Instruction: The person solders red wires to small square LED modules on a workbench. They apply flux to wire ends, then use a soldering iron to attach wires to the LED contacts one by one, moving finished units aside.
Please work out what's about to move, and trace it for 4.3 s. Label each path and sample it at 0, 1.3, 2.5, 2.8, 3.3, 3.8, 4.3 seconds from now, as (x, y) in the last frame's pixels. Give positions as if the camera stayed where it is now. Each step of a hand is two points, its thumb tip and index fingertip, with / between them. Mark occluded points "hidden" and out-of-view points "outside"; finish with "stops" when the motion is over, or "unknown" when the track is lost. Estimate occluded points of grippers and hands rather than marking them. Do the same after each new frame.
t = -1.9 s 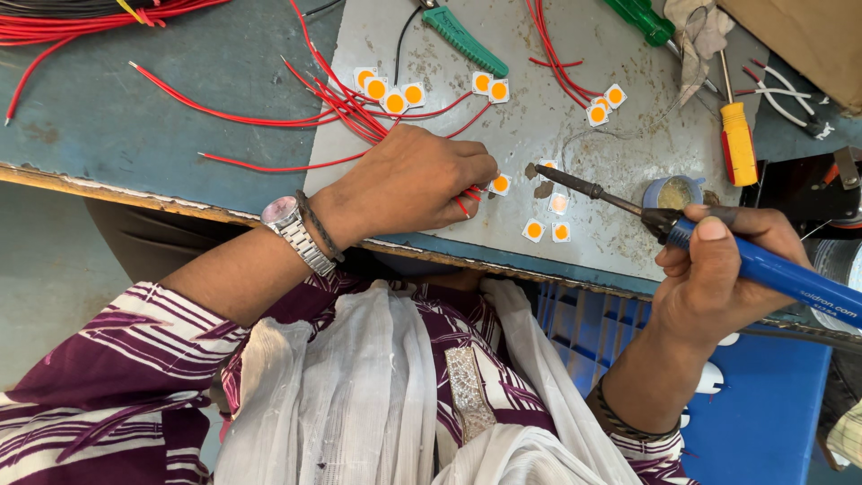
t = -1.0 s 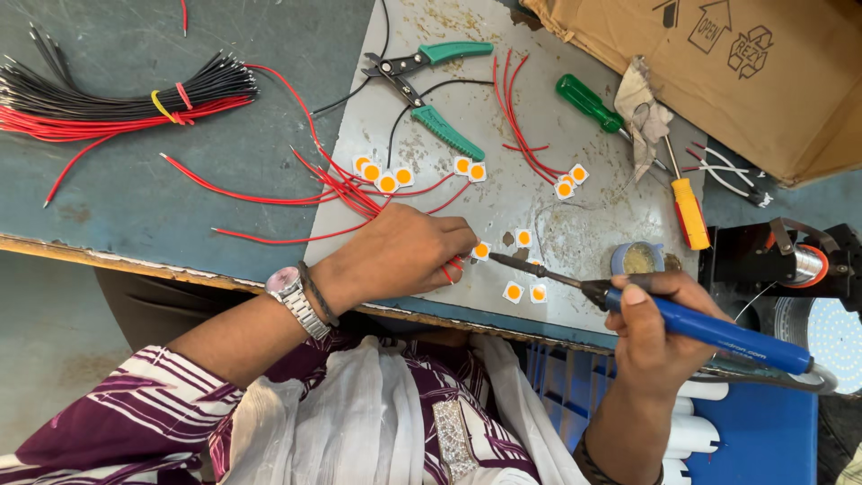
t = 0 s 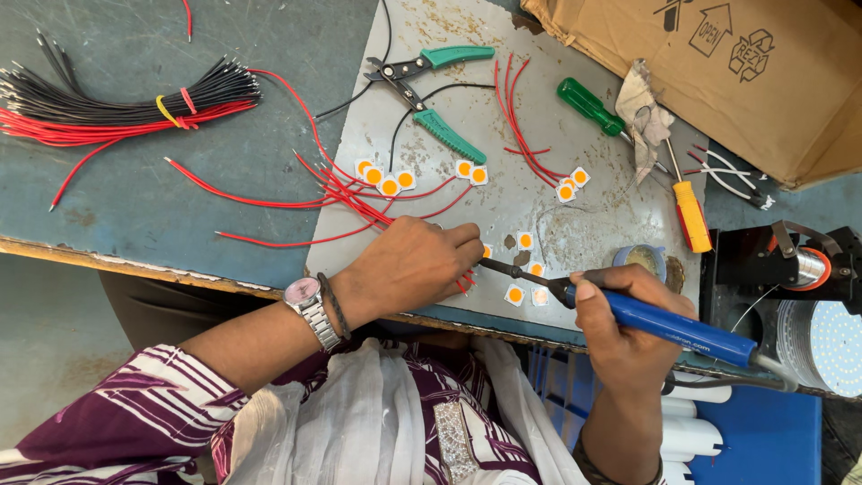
blue soldering iron: (613, 304) (616, 301) (666, 268) (628, 261) (569, 226) (552, 221) (543, 225)
square LED module: (485, 252) (485, 251) (501, 201) (498, 179) (485, 134) stops
square LED module: (525, 241) (525, 241) (525, 241) (525, 241) (523, 238) (501, 248) (495, 249)
small bunch of red wires: (384, 225) (381, 225) (367, 224) (362, 224) (453, 224) (445, 228) (456, 238)
left hand: (462, 277)/(461, 256) (463, 281)/(459, 259) (461, 233)/(457, 212) (463, 208)/(460, 195) (483, 229)/(480, 215) (473, 236)/(480, 220) (463, 253)/(457, 237)
right hand: (584, 281)/(587, 281) (586, 276)/(588, 278) (658, 277)/(665, 248) (594, 267)/(622, 238) (517, 246)/(559, 211) (496, 250)/(540, 214) (494, 253)/(534, 219)

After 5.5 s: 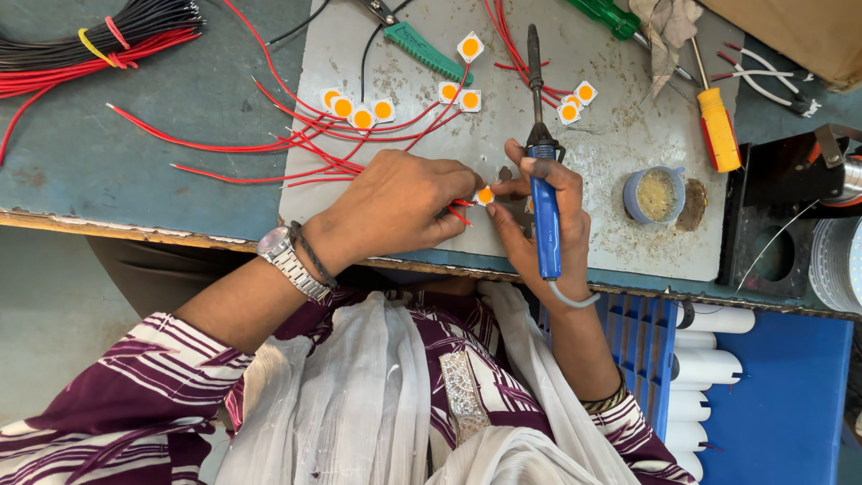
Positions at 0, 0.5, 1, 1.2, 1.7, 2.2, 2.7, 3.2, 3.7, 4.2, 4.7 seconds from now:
blue soldering iron: (541, 168) (534, 180) (548, 187) (618, 201) (687, 256) (648, 246) (637, 237) (649, 241) (632, 241) (688, 239) (702, 249)
small bunch of red wires: (451, 206) (447, 208) (447, 217) (449, 221) (457, 222) (459, 224) (464, 226) (465, 227) (464, 226) (461, 225) (453, 234)
left hand: (457, 218)/(462, 196) (457, 220)/(460, 198) (456, 224)/(463, 197) (458, 227)/(465, 199) (463, 228)/(461, 202) (467, 225)/(463, 204) (470, 228)/(466, 205) (473, 227)/(467, 206) (469, 224)/(464, 207) (468, 225)/(464, 205) (463, 234)/(459, 214)
right hand: (491, 205)/(529, 166) (489, 209)/(522, 168) (512, 206)/(541, 165) (605, 220)/(623, 178) (683, 241)/(667, 242) (626, 228)/(619, 221) (608, 220)/(601, 214) (627, 221)/(620, 215) (601, 221)/(595, 216) (683, 219)/(667, 220) (698, 230)/(682, 226)

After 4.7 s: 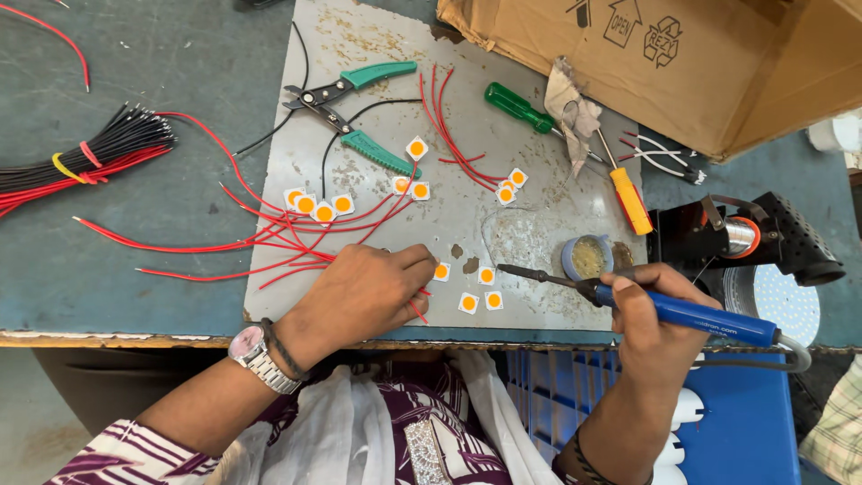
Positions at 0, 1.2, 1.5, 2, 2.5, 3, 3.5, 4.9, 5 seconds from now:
blue soldering iron: (633, 299) (644, 287) (544, 296) (490, 299) (480, 304) (485, 307) (634, 388) (616, 374) (620, 372)
square LED module: (440, 271) (414, 179) stops
square LED module: (469, 303) (469, 303) (469, 303) (459, 306) (453, 315) stops
small bunch of red wires: (414, 299) (353, 251) (373, 297) (365, 330) (357, 340) (358, 341) (365, 341) stops
left hand: (423, 299)/(417, 280) (413, 248)/(421, 223) (430, 300)/(427, 286) (416, 336)/(416, 323) (414, 344)/(408, 338) (422, 361)/(418, 343) (433, 363)/(425, 338) (439, 361)/(430, 333) (440, 360)/(431, 332)
right hand: (627, 282)/(615, 279) (642, 279)/(632, 269) (518, 319)/(534, 291) (460, 321)/(477, 296) (451, 328)/(468, 302) (464, 328)/(475, 303) (635, 376)/(657, 358) (586, 356)/(590, 345) (591, 354)/(595, 342)

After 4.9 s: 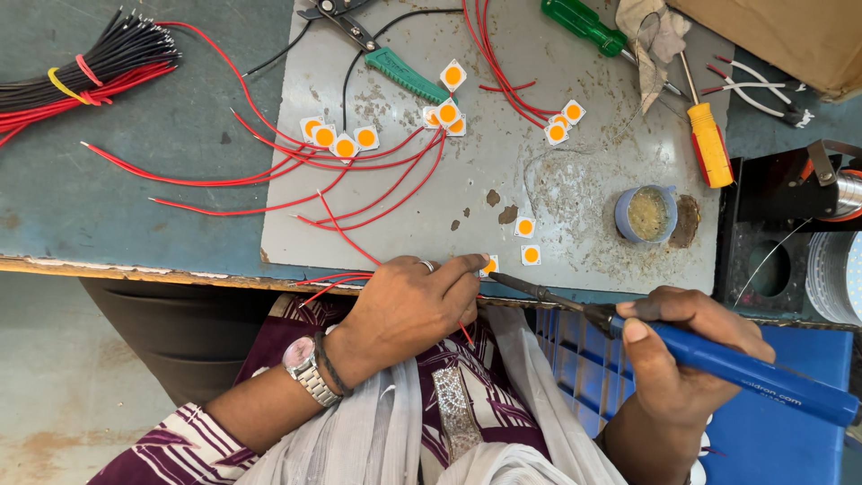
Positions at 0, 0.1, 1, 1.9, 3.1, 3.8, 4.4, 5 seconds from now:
blue soldering iron: (667, 339) (672, 339) (669, 312) (631, 318) (602, 232) (538, 202) (532, 203) (522, 204)
square LED module: (489, 265) (489, 265) (467, 245) (477, 253) (482, 253) (430, 109) (422, 120) (422, 120)
square LED module: (525, 226) (525, 226) (525, 226) (525, 226) (525, 226) (490, 233) (488, 233) (485, 239)
small bunch of red wires: (397, 280) (396, 279) (376, 237) (388, 247) (378, 245) (316, 100) (409, 233) (415, 232)
left hand: (470, 310)/(462, 282) (470, 309)/(463, 281) (438, 264)/(440, 250) (449, 272)/(445, 259) (441, 261)/(444, 232) (398, 74)/(390, 73) (444, 234)/(442, 221) (440, 242)/(439, 227)
right hand: (634, 319)/(639, 307) (641, 316)/(646, 304) (648, 292)/(647, 277) (591, 299)/(595, 281) (577, 239)/(588, 211) (498, 235)/(526, 197) (484, 232)/(520, 199) (484, 237)/(510, 206)

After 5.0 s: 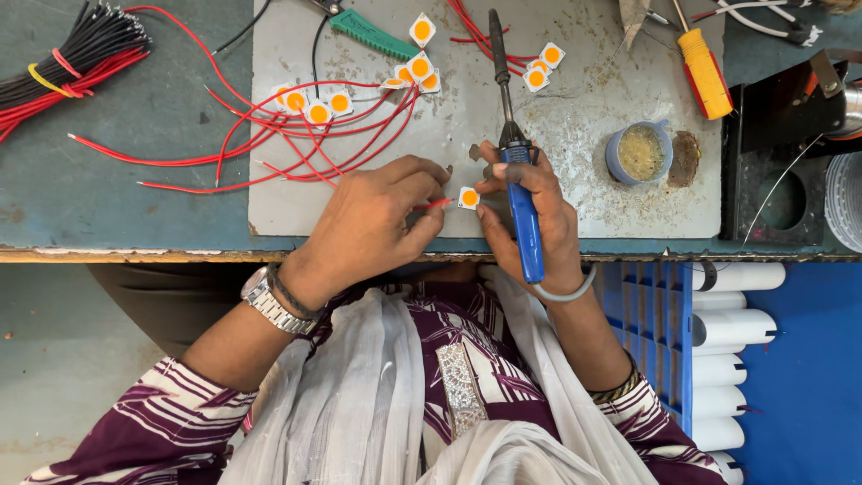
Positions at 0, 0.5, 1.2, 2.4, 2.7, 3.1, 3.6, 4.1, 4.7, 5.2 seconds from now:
blue soldering iron: (516, 168) (509, 187) (628, 231) (639, 263) (627, 261) (613, 262) (643, 223) (562, 206) (542, 199) (530, 193)
square LED module: (469, 198) (467, 203) (467, 207) (472, 209) (472, 209) (471, 210) (472, 214) (464, 137) (445, 126) (445, 126)
square LED module: (521, 209) (521, 209) (521, 209) (521, 209) (521, 209) (521, 209) (521, 209) (518, 216) (493, 214) (487, 214)
small bunch of red wires: (411, 207) (394, 225) (400, 228) (406, 228) (405, 228) (402, 228) (403, 231) (396, 199) (409, 228) (404, 221)
left hand: (437, 215)/(434, 200) (441, 240)/(437, 217) (446, 240)/(442, 220) (462, 241)/(452, 222) (455, 243)/(448, 227) (454, 243)/(447, 229) (453, 246)/(444, 232) (446, 200)/(448, 180) (457, 239)/(458, 228) (457, 242)/(450, 228)
right hand: (482, 207)/(503, 171) (479, 217)/(490, 185) (634, 236)/(634, 202) (605, 245)/(605, 233) (591, 245)/(592, 234) (573, 245)/(577, 238) (641, 230)/(642, 205) (516, 231)/(546, 198) (499, 226)/(531, 194) (492, 224)/(518, 189)

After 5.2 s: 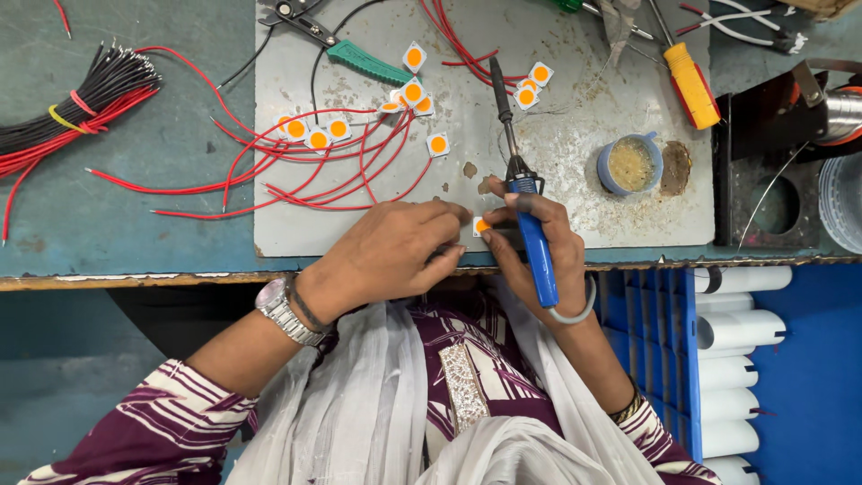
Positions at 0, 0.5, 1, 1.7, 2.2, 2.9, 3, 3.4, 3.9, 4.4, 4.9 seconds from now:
blue soldering iron: (527, 202) (517, 196) (516, 196) (515, 206) (557, 210) (632, 272) (629, 271) (617, 278) (626, 275) (639, 271) (638, 269)
left hand: (456, 252)/(448, 239) (449, 242)/(448, 228) (448, 249)/(450, 231) (454, 249)/(452, 232) (458, 255)/(454, 236) (462, 255)/(458, 238) (462, 256)/(458, 238) stops
right hand: (490, 233)/(514, 199) (483, 228)/(507, 194) (482, 227)/(505, 195) (483, 232)/(504, 199) (538, 230)/(555, 190) (618, 260)/(617, 253) (614, 256)/(612, 248) (581, 264)/(584, 255) (590, 260)/(589, 251) (601, 253)/(600, 243) (603, 252)/(604, 241)

